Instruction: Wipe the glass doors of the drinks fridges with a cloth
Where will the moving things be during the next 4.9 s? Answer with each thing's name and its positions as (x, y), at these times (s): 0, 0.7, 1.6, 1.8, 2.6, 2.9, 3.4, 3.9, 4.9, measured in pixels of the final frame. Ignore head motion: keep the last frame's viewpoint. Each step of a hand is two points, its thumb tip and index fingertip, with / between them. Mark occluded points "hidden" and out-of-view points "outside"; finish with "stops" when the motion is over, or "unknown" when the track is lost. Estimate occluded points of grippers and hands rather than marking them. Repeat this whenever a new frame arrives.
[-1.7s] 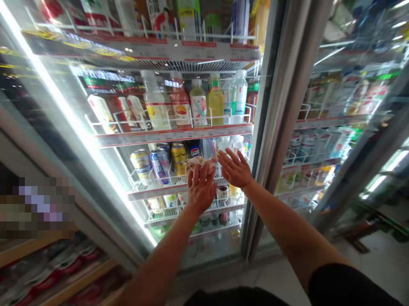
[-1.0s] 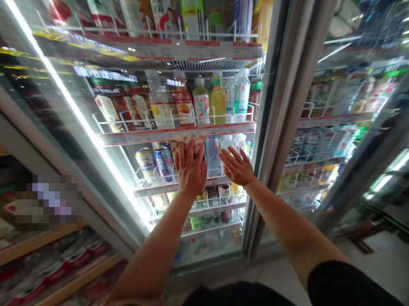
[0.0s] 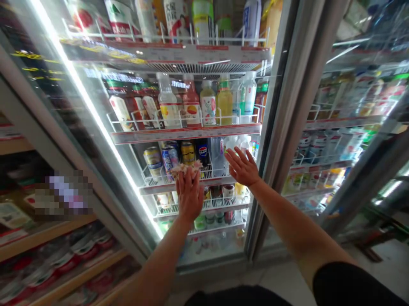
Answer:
pale pink patterned cloth: (186, 171) (187, 169) (185, 163) (188, 168) (190, 137) (190, 148) (157, 153) (155, 167) (169, 174)
left hand: (201, 185)/(199, 170) (200, 185)/(199, 171) (194, 181)/(199, 168) (197, 184)/(200, 170) (201, 158)/(207, 145) (196, 165)/(204, 155) (172, 170)/(174, 159) (175, 186)/(170, 171) (183, 186)/(177, 171)

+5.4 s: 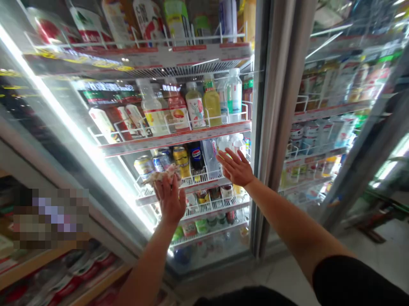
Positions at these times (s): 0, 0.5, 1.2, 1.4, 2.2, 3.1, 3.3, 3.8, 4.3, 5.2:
pale pink patterned cloth: (164, 177) (181, 160) (213, 163) (212, 166) (221, 167) (205, 162) (199, 163) (196, 174) (178, 168) (170, 164)
left hand: (179, 185)/(172, 170) (196, 177)/(193, 161) (224, 183)/(228, 171) (205, 186)/(208, 176) (193, 184)/(186, 173) (193, 184)/(186, 172) (193, 185)/(186, 173) (181, 189)/(178, 174) unknown
right hand: (224, 166)/(216, 157) (224, 167)/(216, 156) (220, 174)/(219, 156) (220, 171)/(218, 158) (224, 173)/(215, 165) (213, 170)/(204, 160) (208, 171)/(198, 162) (203, 176)/(189, 169) (187, 174)/(168, 167) (181, 173)/(160, 167)

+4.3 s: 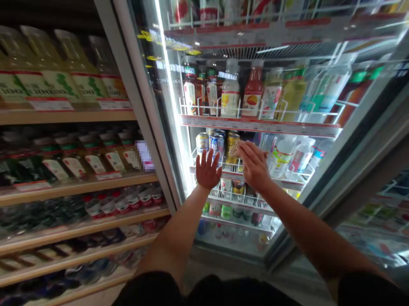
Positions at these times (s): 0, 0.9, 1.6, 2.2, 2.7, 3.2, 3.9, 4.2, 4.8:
pale pink patterned cloth: (243, 150) (238, 144) (259, 172) (311, 160) (286, 181) (255, 189) (233, 179) (235, 155) (234, 138)
right hand: (246, 159)/(240, 147) (242, 156)/(232, 144) (266, 175)/(257, 166) (306, 173)/(308, 160) (287, 190)/(278, 180) (259, 193)/(246, 185) (229, 188)/(219, 182) (234, 164)/(225, 155) (236, 141)/(222, 127)

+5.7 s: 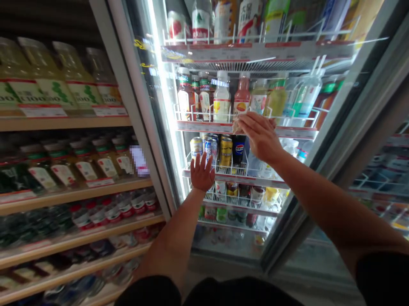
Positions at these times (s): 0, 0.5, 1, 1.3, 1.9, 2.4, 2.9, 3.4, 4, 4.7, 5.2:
pale pink patterned cloth: (246, 125) (278, 111) (295, 125) (305, 117) (254, 132) (235, 140) (237, 127) (258, 130) (265, 86) (273, 115) (248, 115)
left hand: (214, 169)/(212, 156) (213, 169)/(212, 156) (213, 169)/(210, 155) (213, 168)/(211, 156) (214, 168)/(211, 155) (248, 157)/(253, 143) (249, 142)/(254, 126) (259, 139)/(267, 120) (268, 110)/(282, 90) (270, 124)/(286, 108) (247, 131)/(261, 114)
right hand: (252, 129)/(237, 116) (276, 128)/(266, 113) (292, 135)/(286, 119) (302, 131)/(295, 114) (245, 146)/(250, 123) (274, 135)/(276, 115) (280, 136)/(298, 113) stops

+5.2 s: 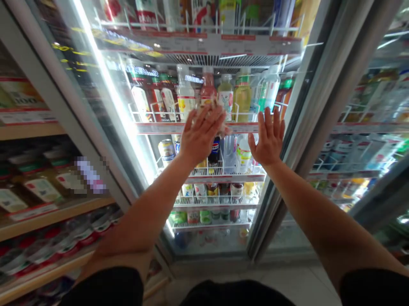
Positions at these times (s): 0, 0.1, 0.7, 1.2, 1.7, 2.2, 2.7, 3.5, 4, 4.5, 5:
pale pink patterned cloth: (212, 114) (194, 96) (189, 133) (183, 140) (171, 143) (184, 158) (186, 167) (163, 148) (164, 102) (177, 90) (199, 88)
left hand: (214, 131)/(225, 113) (204, 124)/(210, 102) (194, 143)/(197, 125) (187, 152)/(192, 136) (177, 157)/(179, 141) (185, 170)/(195, 160) (186, 178)/(198, 172) (172, 159)/(172, 145) (174, 126)/(172, 107) (186, 113)/(186, 90) (206, 108)/(211, 88)

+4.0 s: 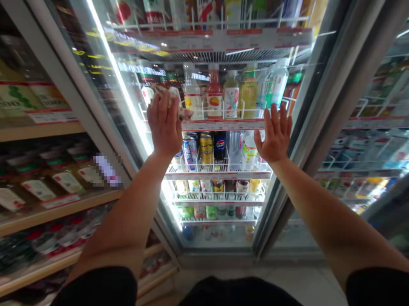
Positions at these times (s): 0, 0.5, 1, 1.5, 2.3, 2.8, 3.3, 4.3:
pale pink patterned cloth: (171, 100) (182, 88) (203, 85) (225, 83) (214, 114) (197, 131) (185, 154) (173, 177)
left hand: (180, 123)/(178, 105) (191, 110)/(191, 88) (211, 105)/(215, 85) (225, 98)/(236, 77) (215, 132)/(227, 117) (198, 144)/(207, 132) (184, 163)/(192, 153) (178, 183)/(181, 172)

